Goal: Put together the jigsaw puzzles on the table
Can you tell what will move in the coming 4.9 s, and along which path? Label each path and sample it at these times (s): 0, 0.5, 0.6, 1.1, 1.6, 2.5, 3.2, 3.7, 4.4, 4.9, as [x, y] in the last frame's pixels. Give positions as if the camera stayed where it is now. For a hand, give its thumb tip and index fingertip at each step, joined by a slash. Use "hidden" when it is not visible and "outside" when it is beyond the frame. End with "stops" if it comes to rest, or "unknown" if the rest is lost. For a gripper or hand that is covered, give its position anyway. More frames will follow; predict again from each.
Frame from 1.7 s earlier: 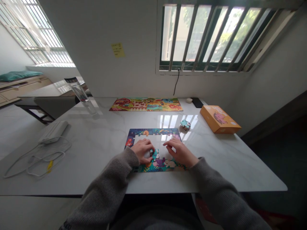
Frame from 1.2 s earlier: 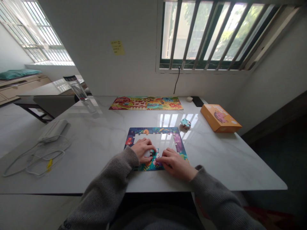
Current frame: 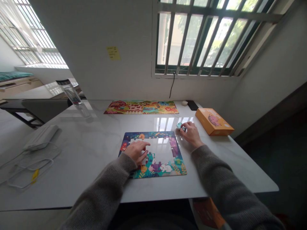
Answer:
turquoise puzzle piece: [180, 126] [181, 126] [181, 126] [182, 126] [182, 126] [153, 150] [150, 148] [151, 151] [152, 144] [151, 144]
left hand: [146, 151]/[150, 146] [146, 151]/[150, 148] [146, 151]/[150, 148] [147, 151]/[150, 149] [147, 152]/[150, 150] [150, 156]/[153, 143] [146, 152]/[149, 142] [149, 156]/[154, 144] [149, 150]/[150, 141] [146, 145]/[148, 138]
right hand: [181, 128]/[181, 127] [182, 128]/[183, 126] [182, 128]/[183, 126] [181, 126]/[186, 122] [182, 129]/[185, 123] [158, 154]/[154, 142] [171, 138]/[174, 136] [155, 146]/[155, 140] [156, 143]/[156, 141] [154, 148]/[152, 138]

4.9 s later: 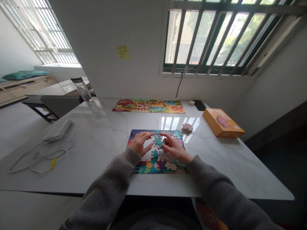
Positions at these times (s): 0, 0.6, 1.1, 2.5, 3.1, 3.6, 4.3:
turquoise puzzle piece: [158, 141] [159, 140] [159, 143] [164, 154] stops
left hand: [152, 142]/[155, 135] [154, 147]/[157, 139] [155, 147]/[155, 143] [154, 156]/[162, 158] [157, 160]/[163, 162] [156, 153]/[161, 153] [155, 149]/[160, 148]
right hand: [160, 145]/[158, 136] [159, 145]/[159, 136] [161, 148]/[157, 139] [169, 161]/[165, 157] [169, 158]/[164, 156] [188, 130]/[186, 126] [183, 130]/[184, 125]

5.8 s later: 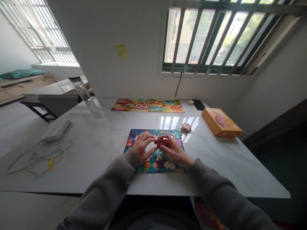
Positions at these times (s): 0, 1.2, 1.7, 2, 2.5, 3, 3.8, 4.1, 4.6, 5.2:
red-brown puzzle piece: [160, 142] [159, 144] [158, 144] [158, 145] [146, 147] [138, 145] stops
left hand: [155, 147]/[157, 142] [154, 149]/[156, 142] [127, 143]/[131, 146] [128, 144]/[132, 148] [128, 144]/[132, 148] [129, 144]/[133, 148] [129, 145]/[135, 146] stops
right hand: [159, 146]/[159, 139] [162, 150]/[159, 143] [162, 150]/[159, 145] [161, 150]/[159, 145] [151, 153]/[147, 150] [141, 149]/[138, 146] [141, 150]/[137, 147] [141, 149]/[137, 147] [141, 149]/[139, 143] [141, 149]/[143, 143]

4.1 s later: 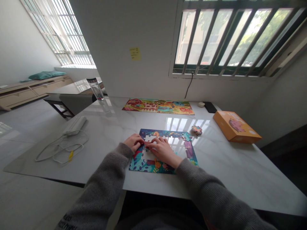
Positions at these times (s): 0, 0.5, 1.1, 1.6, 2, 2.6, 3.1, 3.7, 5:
red-brown puzzle piece: [148, 145] [148, 145] [148, 145] [148, 145] [148, 145] [149, 146] [149, 148] [147, 151] [147, 154]
left hand: [139, 143]/[144, 144] [138, 143]/[143, 145] [139, 143]/[143, 146] [139, 143]/[143, 146] [138, 146]/[142, 147] [139, 149]/[142, 148] [139, 150]/[143, 148] [139, 150]/[143, 148] [142, 154]/[143, 151]
right hand: [150, 149]/[146, 147] [151, 149]/[148, 143] [150, 149]/[152, 143] [150, 149]/[153, 144] [150, 148]/[149, 143] [152, 151]/[148, 146] [152, 148]/[147, 144] [149, 150]/[143, 147] [151, 153]/[147, 150]

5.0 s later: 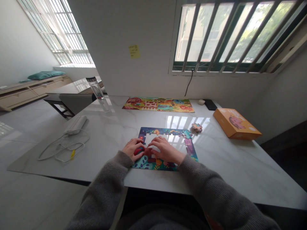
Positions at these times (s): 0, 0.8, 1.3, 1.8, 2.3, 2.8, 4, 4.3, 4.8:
orange and teal puzzle piece: [197, 127] [195, 128] [186, 130] [164, 146] [162, 147] [163, 144] [161, 144] [162, 146] [159, 151]
left hand: [142, 152]/[144, 149] [140, 148]/[143, 147] [140, 147]/[143, 147] [146, 151]/[146, 144] [160, 153]/[160, 143] [159, 148]/[161, 139] [155, 150]/[157, 141] [155, 151]/[158, 142] [150, 148]/[153, 151]
right hand: [151, 151]/[148, 148] [197, 130]/[196, 128] [187, 134]/[187, 129] [168, 150]/[164, 143] [167, 153]/[163, 147] [167, 146]/[162, 138] [166, 149]/[161, 138] [164, 151]/[160, 143] [163, 157]/[161, 153]

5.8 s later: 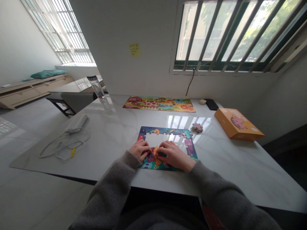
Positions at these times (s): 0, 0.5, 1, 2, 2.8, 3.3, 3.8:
dark red puzzle piece: [197, 127] [197, 127] [197, 127] [197, 127] [197, 124] [166, 141] [166, 144]
left hand: [147, 151]/[152, 153] [148, 155]/[154, 155] [151, 158]/[159, 156] [151, 156]/[157, 154] [150, 151]/[155, 149] [161, 147]/[165, 139] [160, 149]/[164, 144]
right hand: [158, 158]/[157, 154] [160, 156]/[157, 155] [162, 154]/[161, 154] [194, 131]/[192, 127] [197, 128]/[196, 125] [168, 148]/[168, 141] [168, 153]/[167, 142]

